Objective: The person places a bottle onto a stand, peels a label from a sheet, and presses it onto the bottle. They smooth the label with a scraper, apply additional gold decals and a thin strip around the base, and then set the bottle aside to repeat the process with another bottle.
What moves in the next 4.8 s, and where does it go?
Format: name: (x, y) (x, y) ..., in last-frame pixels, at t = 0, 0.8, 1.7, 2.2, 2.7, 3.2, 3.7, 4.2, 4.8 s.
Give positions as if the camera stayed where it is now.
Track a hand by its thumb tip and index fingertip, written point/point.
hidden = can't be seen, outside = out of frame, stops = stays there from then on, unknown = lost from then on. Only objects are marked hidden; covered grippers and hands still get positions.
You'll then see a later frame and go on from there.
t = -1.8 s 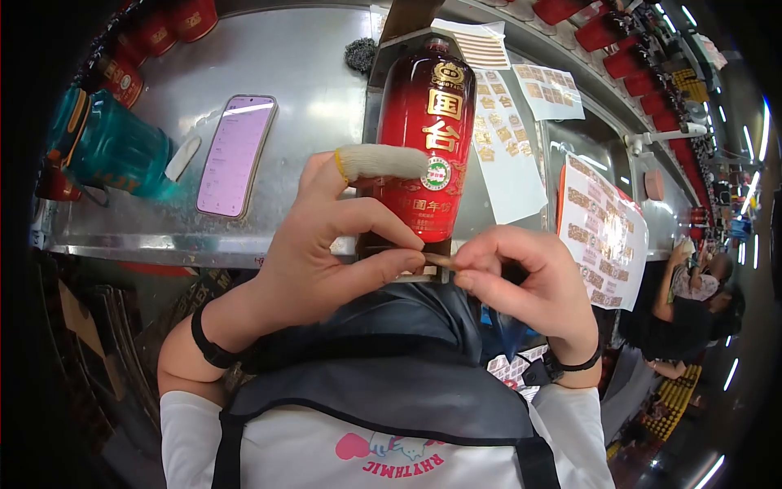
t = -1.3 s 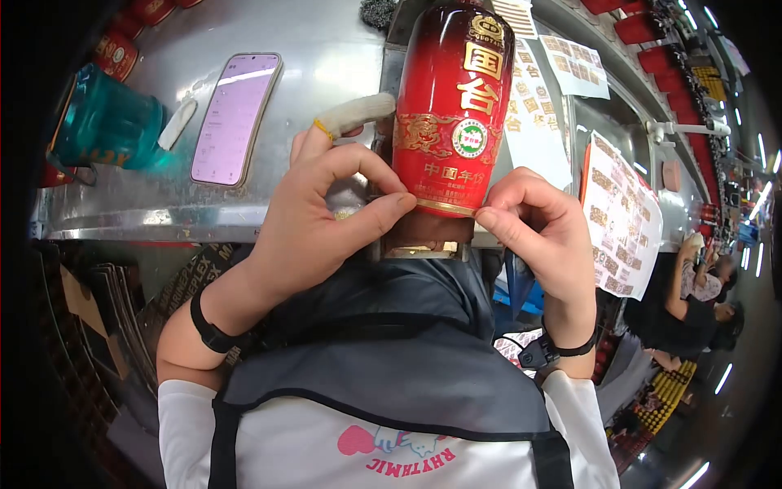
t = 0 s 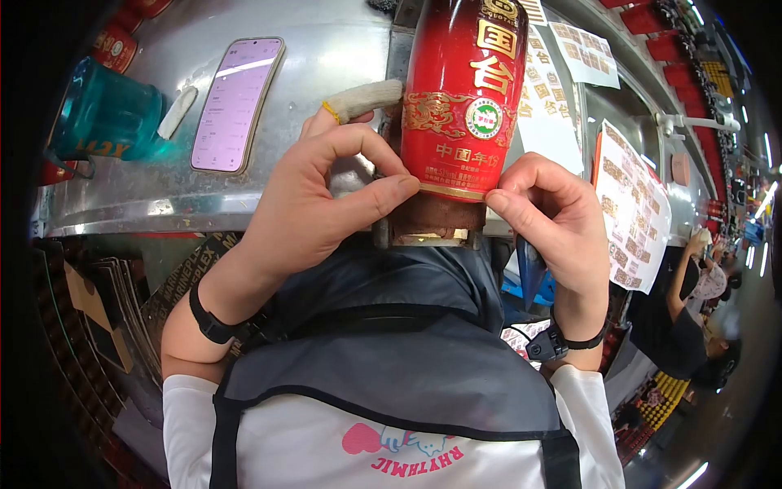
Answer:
thin gold decal strip: (453, 192) (454, 193) (449, 192) (451, 189) (472, 193) (460, 193) (478, 198) (467, 193) (482, 196)
dark blue plastic scraper: (529, 269) hidden (525, 263) (527, 253) stops
left hand: (406, 193)/(397, 180) (410, 192)/(399, 179) (393, 186)/(385, 173) (419, 198)/(397, 91) (429, 202)/(397, 80) (402, 185)/(392, 87) (446, 187)/(401, 66) (428, 190)/(391, 89) (451, 204)/(398, 83)

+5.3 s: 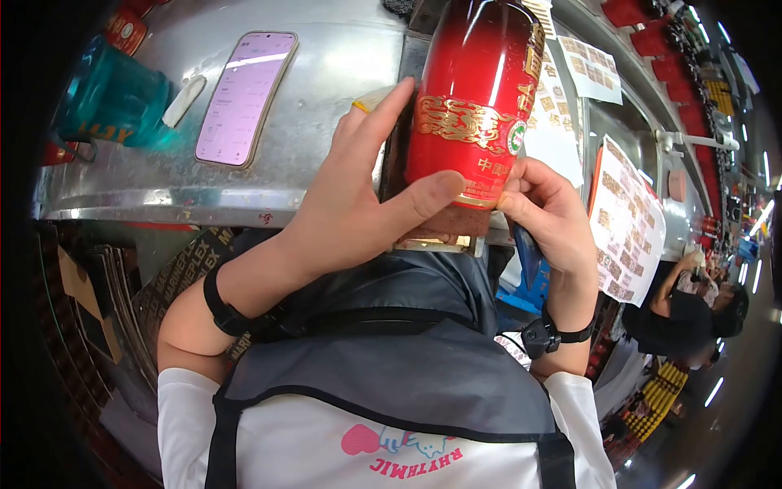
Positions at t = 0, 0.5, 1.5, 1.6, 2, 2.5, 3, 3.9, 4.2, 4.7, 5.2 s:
thin gold decal strip: (477, 202) (465, 199) (483, 201) (477, 201) (476, 206) (460, 202) (459, 195) (459, 195) (458, 194) (444, 193) (459, 193)
left hand: (451, 190)/(405, 91) (408, 177)/(405, 104) (409, 251)/(430, 222) (398, 247)/(420, 219) (387, 237)/(425, 217) (351, 210)/(365, 172) (392, 192)/(398, 115) (396, 177)/(396, 118) stops

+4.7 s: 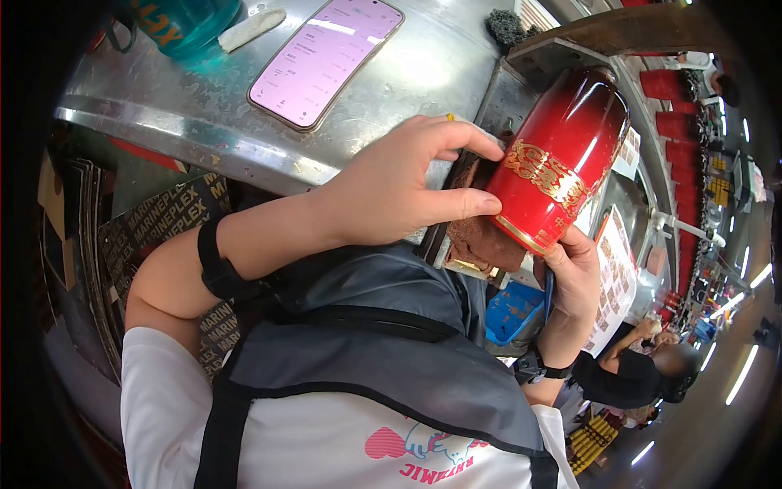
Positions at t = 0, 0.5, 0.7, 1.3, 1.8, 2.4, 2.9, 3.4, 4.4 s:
thin gold decal strip: (518, 235) (519, 235) (520, 235) (522, 236) (534, 247) (528, 249) (534, 250) (541, 254) hidden
dark blue plastic scraper: (548, 293) (548, 294) (547, 294) (548, 292) (549, 295) (551, 298) (558, 307) (564, 319) (551, 306)
left hand: (482, 207)/(494, 153) (485, 210)/(493, 155) (483, 208)/(492, 154) (484, 211)/(491, 153) (468, 257)/(500, 258) (480, 269)/(509, 266) (522, 230)/(590, 190) (514, 238)/(592, 173) (493, 262)/(520, 271)

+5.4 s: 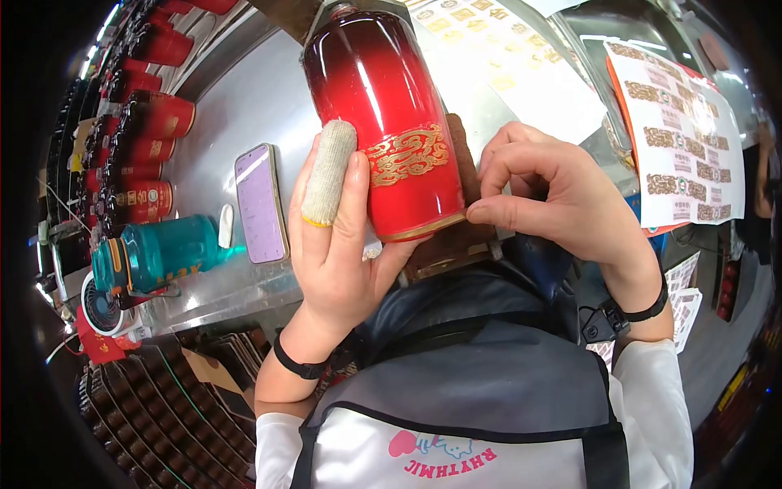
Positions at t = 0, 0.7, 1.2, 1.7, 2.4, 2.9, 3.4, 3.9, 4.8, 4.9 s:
thin gold decal strip: (430, 227) (453, 214) (431, 228) (426, 229) (421, 230) (421, 230) (448, 220) (442, 222) (426, 229) (427, 228)
dark blue plastic scraper: (538, 259) (533, 252) (541, 255) (539, 254) (539, 251) (536, 251) (532, 248) (531, 247) (550, 237) (547, 233)
left hand: (416, 220)/(363, 150) (428, 265)/(439, 245) (441, 218)/(384, 123) (428, 235)/(333, 143) (414, 228)/(328, 152) (401, 230)/(342, 162) (406, 260)/(427, 248) (403, 266)/(423, 252) (421, 226)/(332, 152) (417, 229)/(330, 160)
right hand: (473, 219)/(494, 205) (465, 212)/(480, 202) (475, 220)/(492, 205) (469, 215)/(485, 203) (468, 210)/(482, 200) (467, 210)/(482, 202) (463, 209)/(485, 194) (462, 211)/(485, 194) (488, 177)/(491, 193) (499, 173)/(491, 196)

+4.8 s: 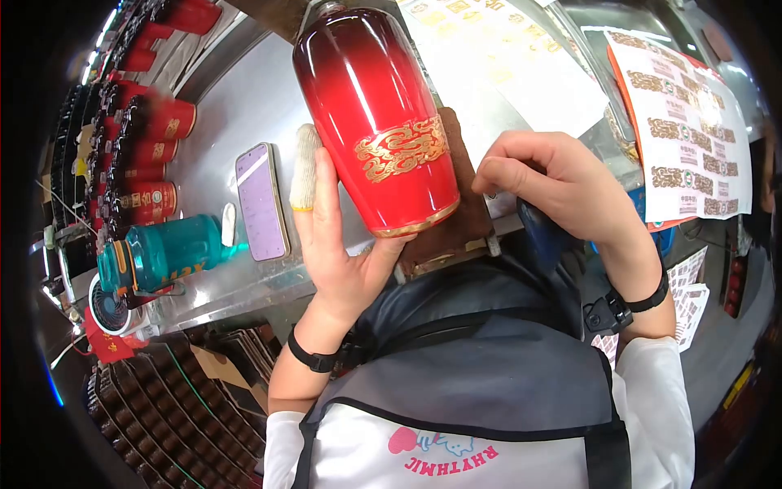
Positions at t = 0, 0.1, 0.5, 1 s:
dark blue plastic scraper: (547, 232) (544, 228) (498, 195) (493, 225)
left hand: (416, 222)/(322, 151) (412, 225)/(321, 159) (419, 263)/(419, 242) (432, 264)/(425, 230)
right hand: (482, 172)/(486, 188) (492, 167)/(485, 190) (500, 203)/(489, 143) (486, 238)/(483, 176)

